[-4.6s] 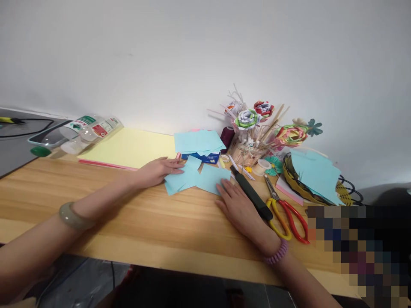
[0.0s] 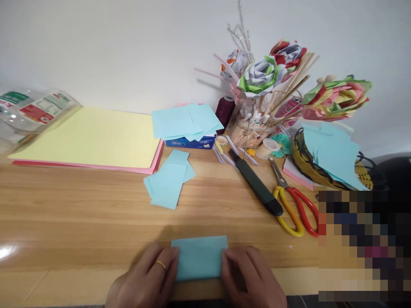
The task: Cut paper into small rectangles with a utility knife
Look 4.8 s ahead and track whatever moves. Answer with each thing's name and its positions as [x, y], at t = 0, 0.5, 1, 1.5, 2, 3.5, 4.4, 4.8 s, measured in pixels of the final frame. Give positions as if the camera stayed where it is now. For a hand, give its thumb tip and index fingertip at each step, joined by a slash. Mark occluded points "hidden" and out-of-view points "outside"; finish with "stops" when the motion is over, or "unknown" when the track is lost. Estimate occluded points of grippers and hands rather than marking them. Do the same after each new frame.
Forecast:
dark green utility knife: [257, 184] [257, 184] [257, 184] [257, 184] [257, 184] [248, 175] outside outside
light blue paper sheet: [199, 258] [203, 259] [204, 264] [199, 260] [198, 260] [178, 262] [197, 251] [198, 252]
left hand: [163, 262]/[175, 256] [189, 255]/[202, 249] [182, 282]/[194, 258] outside/[194, 275] [163, 306]/[185, 276] [149, 303]/[171, 271] [199, 298]/[198, 262] [205, 295]/[198, 257]
right hand: [230, 255]/[222, 258] [229, 263]/[225, 254] outside/[197, 261] [205, 295]/[195, 261] [224, 296]/[218, 269] [241, 182]/[246, 170] outside outside

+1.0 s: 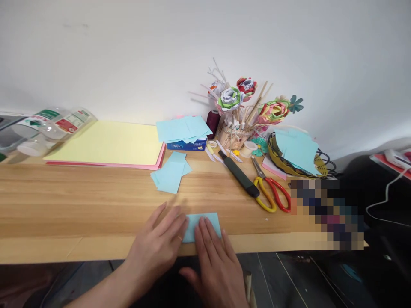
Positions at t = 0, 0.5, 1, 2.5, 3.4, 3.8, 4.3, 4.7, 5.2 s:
dark green utility knife: [240, 175] [240, 175] [240, 175] [234, 169] [237, 268] [228, 276] [225, 275] stops
light blue paper sheet: [200, 228] [197, 229] [196, 228] [181, 226] [195, 220] stops
left hand: [185, 234]/[193, 224] [186, 263]/[194, 239] [171, 258]/[187, 240] [161, 255]/[177, 231] [197, 247]/[196, 230] [201, 244]/[196, 228] [203, 230]/[207, 215] [201, 236]/[209, 211] [201, 238]/[208, 212]
right hand: [182, 265]/[195, 229] [202, 250]/[194, 229] [216, 251]/[211, 233] [229, 174]/[232, 164] [257, 298]/[236, 265] outside/[226, 274] [246, 307]/[225, 270] [242, 302]/[223, 266] [248, 307]/[228, 269]

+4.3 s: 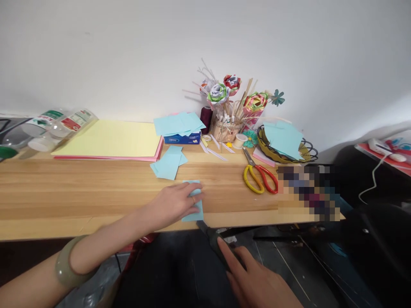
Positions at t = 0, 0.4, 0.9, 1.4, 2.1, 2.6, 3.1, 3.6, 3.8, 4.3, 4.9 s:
dark green utility knife: [220, 246] [218, 245] [220, 245] [222, 242] [220, 242] [221, 242] [222, 236] [220, 232] [219, 228] [219, 226] [219, 222]
left hand: [199, 208]/[202, 197] [197, 214]/[204, 194] [197, 215]/[204, 196] [197, 215]/[204, 196] [196, 215]/[199, 204] [197, 215]/[202, 203] [197, 214]/[202, 197] [197, 215]/[201, 196] [197, 214]/[201, 196] [196, 215]/[198, 190] [196, 215]/[197, 188]
right hand: [237, 269]/[219, 241] [234, 266]/[217, 239] [239, 270]/[221, 241] [240, 266]/[222, 238] [235, 263]/[218, 236] [237, 260]/[218, 234] [233, 253]/[218, 228] [231, 248]/[215, 224] [230, 240]/[216, 218] [229, 238]/[216, 216] [230, 237]/[217, 215]

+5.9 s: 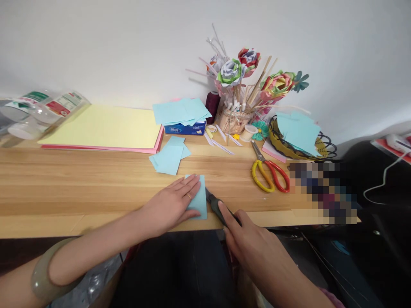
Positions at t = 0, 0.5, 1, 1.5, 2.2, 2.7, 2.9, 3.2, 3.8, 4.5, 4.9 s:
dark green utility knife: [223, 215] [222, 207] [225, 191] [242, 179] stops
bunch of small blue paper rectangles: [170, 156] [170, 156] [170, 156] [170, 156] [172, 153] [178, 160] [178, 160] [186, 162] [180, 169] [187, 162] [180, 161]
light blue paper sheet: [196, 197] [196, 197] [196, 197] [196, 197] [190, 199] [193, 204] [193, 205] [187, 171] hidden hidden hidden
left hand: [199, 213]/[201, 184] [199, 214]/[201, 184] [200, 213]/[201, 185] [192, 188]/[198, 174] [164, 144]/[167, 144] [176, 163]/[172, 155] [176, 164]/[173, 155] [175, 165]/[179, 154] [175, 174]/[176, 164] [176, 159]/[180, 159] [167, 160]/[170, 142]
right hand: [231, 228]/[219, 205] [230, 221]/[219, 198] [229, 201]/[223, 182] [200, 226]/[196, 195] [197, 211]/[192, 193] unknown

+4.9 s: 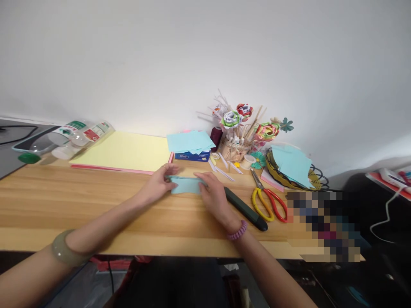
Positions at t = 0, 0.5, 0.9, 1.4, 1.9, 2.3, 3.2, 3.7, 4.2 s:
bunch of small blue paper rectangles: [186, 186] [185, 177] [186, 179] [171, 161] [143, 154] stops
light blue paper sheet: hidden hidden hidden [189, 140] [187, 140] [189, 142] [189, 209] [192, 207] [192, 205]
left hand: [176, 183]/[179, 168] [174, 179]/[182, 160] [174, 179]/[179, 162] [153, 163]/[161, 154] [126, 144]/[124, 137] [137, 148]/[142, 146] [174, 218]/[176, 223] [176, 206]/[173, 209] [175, 210]/[174, 213]
right hand: [202, 184]/[192, 173] [200, 182]/[192, 162] [204, 185]/[192, 170] [200, 174]/[199, 162] [177, 155]/[178, 146] [181, 158]/[181, 151] [209, 228]/[207, 215] [209, 219]/[209, 221] [212, 221]/[206, 220]

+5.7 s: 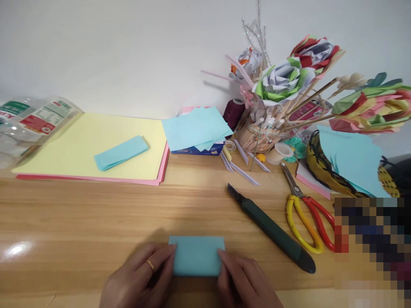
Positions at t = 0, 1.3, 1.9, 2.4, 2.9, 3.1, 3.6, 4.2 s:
light blue paper sheet: [196, 256] [197, 255] [196, 256] [196, 256] [196, 256] [195, 256] [196, 257] [199, 246]
left hand: [167, 261]/[177, 252] [165, 263]/[174, 251] [165, 257]/[174, 249] [168, 257]/[174, 249] [168, 256]/[175, 250] [168, 254]/[175, 249] [168, 252]/[172, 251] [184, 247]/[190, 240]
right hand: [226, 266]/[217, 252] [229, 264]/[218, 251] [228, 263]/[218, 252] [227, 264]/[218, 251] [227, 265]/[217, 246] [228, 264]/[217, 247] [231, 268]/[218, 246] [239, 241]/[217, 227]

